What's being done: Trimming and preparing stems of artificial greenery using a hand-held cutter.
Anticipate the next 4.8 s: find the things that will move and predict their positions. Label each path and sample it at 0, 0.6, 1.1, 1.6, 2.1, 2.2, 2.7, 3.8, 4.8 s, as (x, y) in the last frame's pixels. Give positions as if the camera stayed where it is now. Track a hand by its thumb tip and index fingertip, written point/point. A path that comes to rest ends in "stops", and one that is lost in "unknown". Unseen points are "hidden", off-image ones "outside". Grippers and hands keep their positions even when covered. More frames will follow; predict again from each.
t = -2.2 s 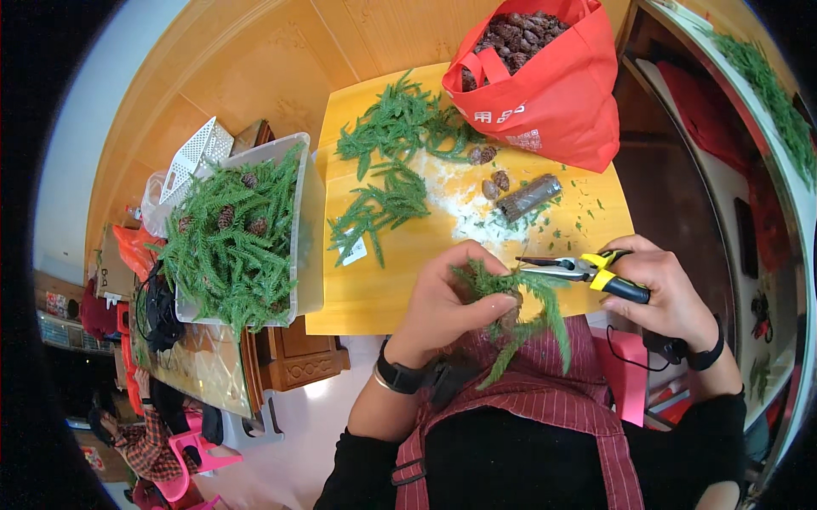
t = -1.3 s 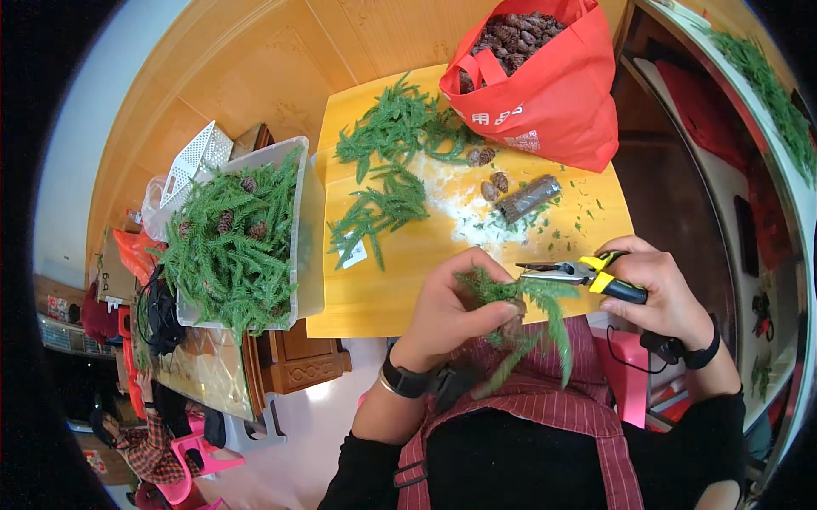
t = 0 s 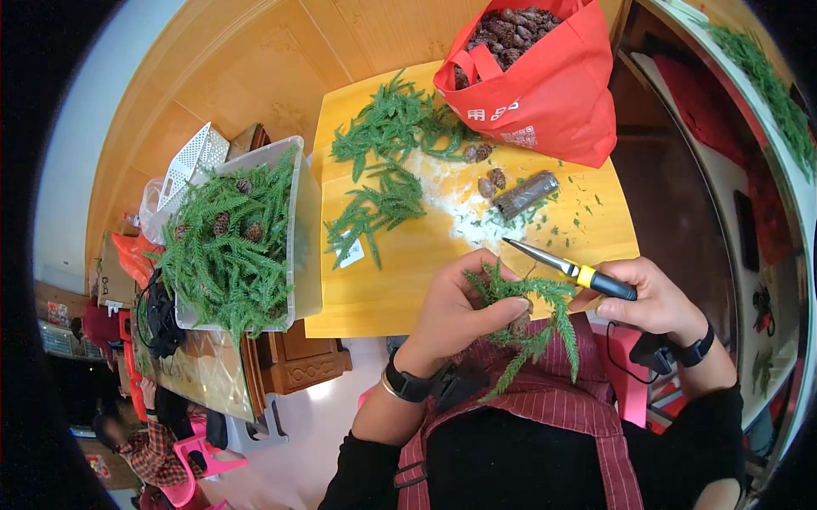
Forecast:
yellow and black needle-nose pliers: (578, 273) (571, 276) (574, 275) (582, 249) (589, 283) (587, 284) (589, 287) (570, 262) (589, 276)
green sprig with pine cone: (525, 314) (528, 317) (534, 316) (528, 308) (519, 325) (518, 325) (516, 330) (501, 287) (494, 298)
left hand: (520, 305)/(510, 280) (530, 306)/(520, 284) (535, 302)/(527, 283) (527, 295)/(521, 277) (501, 300)/(507, 280) (501, 302)/(506, 281) (500, 305)/(505, 282) (505, 296)/(488, 275) (504, 297)/(493, 272)
right hand: (594, 312)/(587, 305) (590, 313)/(578, 309) (591, 311)/(585, 311) (595, 292)/(596, 284) (596, 323)/(602, 303) (593, 323)/(603, 303) (592, 321)/(610, 304) (598, 290)/(599, 303) (596, 326)/(619, 295)

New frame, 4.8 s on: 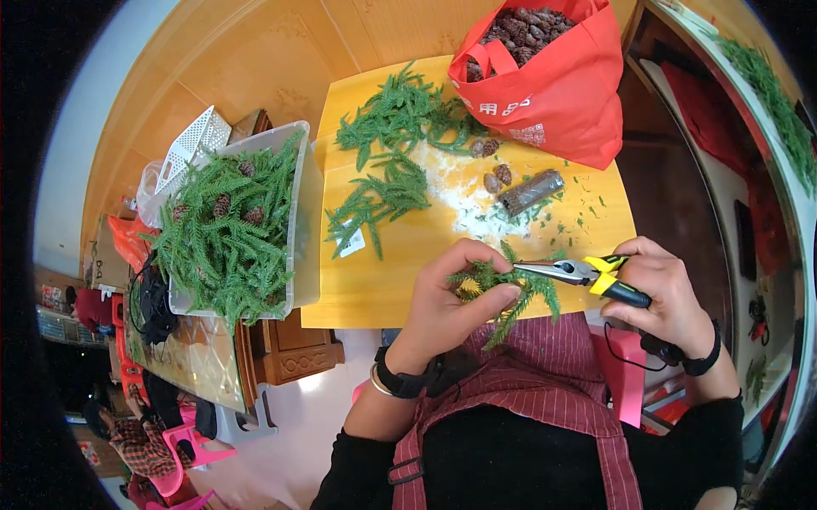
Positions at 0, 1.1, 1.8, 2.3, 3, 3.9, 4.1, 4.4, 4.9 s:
yellow and black needle-nose pliers: (596, 274) (605, 271) (610, 285) (624, 310) (611, 264) (608, 278) (611, 281) (610, 276) (614, 284)
green sprig with pine cone: (503, 291) hidden (504, 286) (517, 312) (495, 278) (499, 292) (498, 295) stops
right hand: (601, 324)/(624, 294) (623, 316)/(655, 280) (631, 316)/(656, 288) (656, 341)/(661, 323) (627, 310)/(644, 275) (634, 292)/(651, 278) (627, 296)/(650, 281) (626, 296)/(640, 275) (628, 298)/(660, 286)

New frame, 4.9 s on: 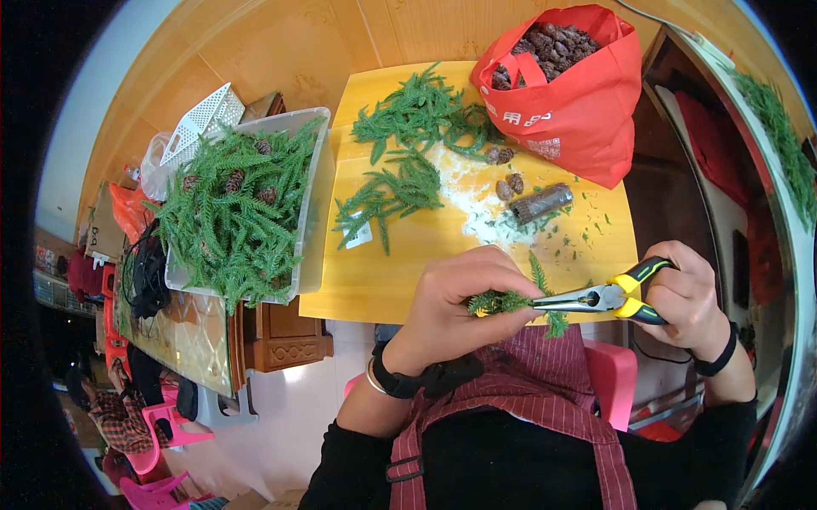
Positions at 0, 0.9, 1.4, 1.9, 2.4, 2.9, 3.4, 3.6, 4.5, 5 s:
yellow and black needle-nose pliers: (618, 297) (615, 297) (614, 284) (621, 288) (616, 291) (613, 293) (620, 272) (632, 272) (588, 242) (505, 219)
green sprig with pine cone: (516, 302) (520, 307) (522, 294) (531, 289) (522, 305) (520, 302) (525, 299) (515, 290) (485, 278) (480, 256)
left hand: (527, 311)/(531, 296) (534, 326)/(539, 304) (530, 306)/(530, 280) (526, 315)/(534, 287) (529, 328)/(535, 298) (528, 326)/(532, 297) (520, 308)/(520, 278) (503, 282)/(508, 263) (457, 276)/(453, 247) (480, 268)/(450, 235)
right hand: (630, 312)/(660, 302) (620, 325)/(647, 298) (620, 317)/(641, 290) (643, 290)/(662, 283) (642, 306)/(660, 284) (630, 312)/(659, 294) (629, 328)/(641, 290) (632, 329)/(641, 288) (584, 299)/(573, 269) (502, 276)/(521, 266)

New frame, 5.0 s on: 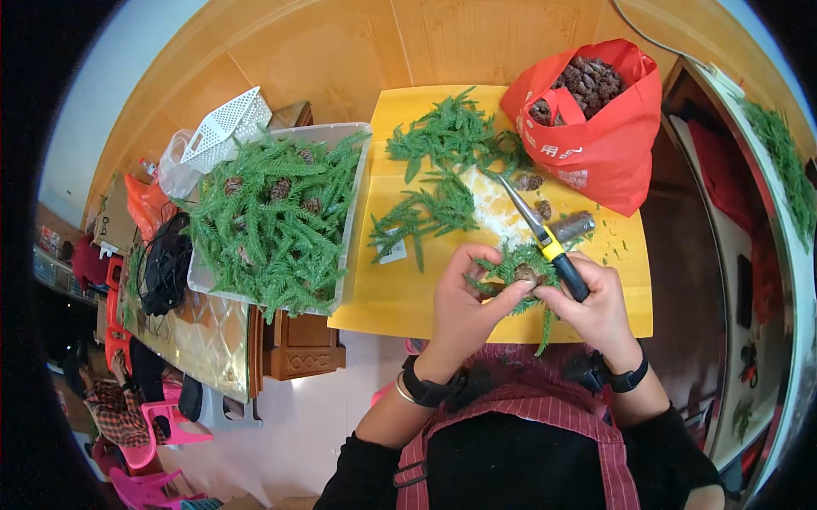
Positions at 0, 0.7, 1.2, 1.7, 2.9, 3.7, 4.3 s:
yellow and black needle-nose pliers: (549, 245) (605, 223) (641, 259) (625, 277) hidden (636, 270) (636, 270)
green sprig with pine cone: (521, 277) (419, 238) (173, 158) hidden hidden hidden hidden
branched green fir sprig: (443, 210) (443, 210) (443, 210) (443, 210) (479, 238) (500, 249) (527, 268)
small green fir sprig: hidden hidden hidden hidden (492, 204) (499, 210) (523, 203)
left hand: (521, 288)/(495, 257) (405, 262)/(378, 229) (155, 172)/(145, 161) (184, 156)/(188, 145) (474, 222)/(473, 209) (493, 232)/(489, 193) (496, 254)/(508, 213)
right hand: (540, 295)/(556, 287) (623, 263)/(610, 256) (659, 285)/(660, 284) (641, 297)/(647, 300) (519, 247)/(513, 210) (526, 254)/(526, 231) (551, 244)/(546, 220)

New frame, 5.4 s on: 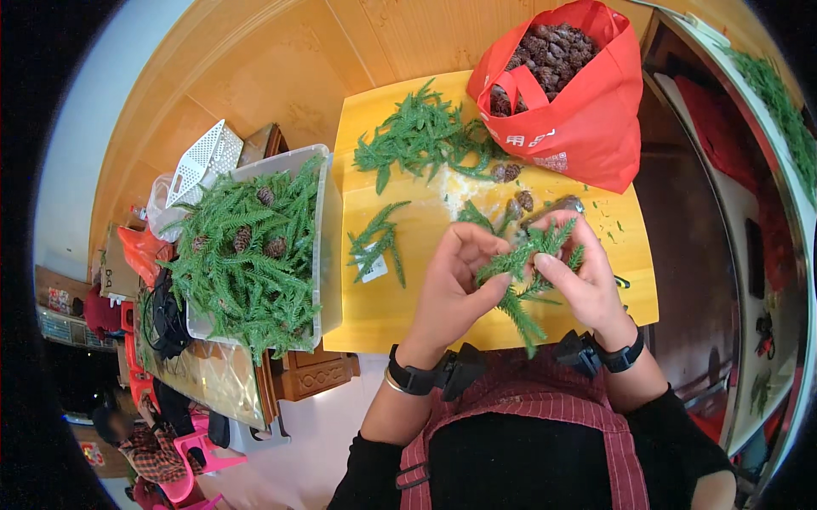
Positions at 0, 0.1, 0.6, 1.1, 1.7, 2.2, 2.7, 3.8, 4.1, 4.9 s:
branched green fir sprig: (525, 269) (524, 269) (522, 273) (521, 268) (528, 286) (521, 268) (529, 283) (518, 273) stops
left hand: (505, 281)/(498, 243) (507, 284)/(508, 238) (509, 282)/(505, 255) (499, 269)/(500, 253) (506, 297)/(491, 292) (488, 295)/(485, 293) (512, 300)/(516, 249) (500, 272)/(512, 259) (496, 270)/(506, 256) (508, 279)/(510, 274)
right hand: (537, 263)/(537, 222) (534, 266)/(537, 229) (534, 263)/(551, 246) (534, 269)/(557, 258) (537, 278)/(545, 261) (541, 267)/(557, 256) (544, 278)/(561, 271) (530, 295)/(525, 244) (516, 309)/(520, 232) (526, 297)/(526, 250)

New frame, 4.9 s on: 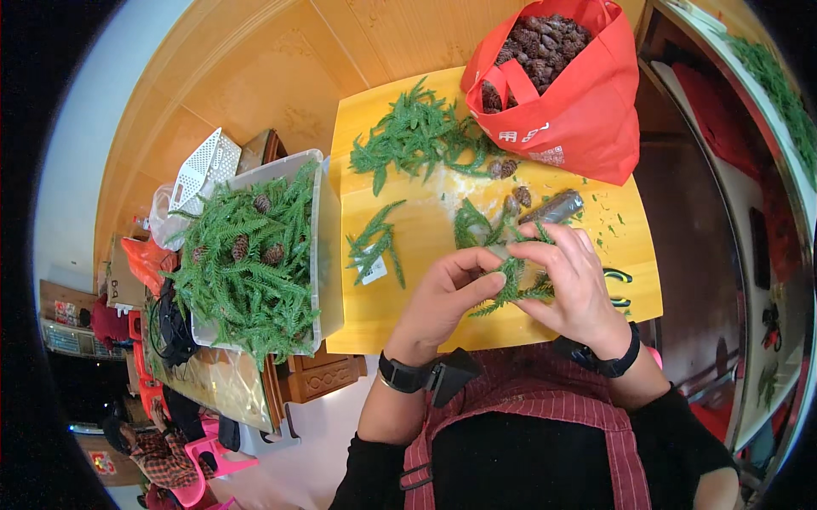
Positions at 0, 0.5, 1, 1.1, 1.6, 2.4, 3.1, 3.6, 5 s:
branched green fir sprig: (514, 278) (515, 278) (514, 282) (515, 284) (518, 248) (506, 291) (507, 266) (518, 272) (502, 271)
left hand: (503, 279)/(505, 273) (500, 281)/(507, 274) (497, 266)/(513, 259) (504, 272)/(510, 261) (514, 276)/(510, 262) (496, 285)/(499, 244) (479, 263)/(471, 253) (494, 266)/(490, 256) (460, 248)/(473, 245)
right hand: (524, 296)/(520, 249) (531, 294)/(524, 253) (525, 301)/(520, 250) (523, 306)/(517, 247) (526, 280)/(538, 245) (537, 283)/(522, 255) (555, 257)/(541, 237) (523, 266)/(518, 235) (558, 249)/(535, 223)

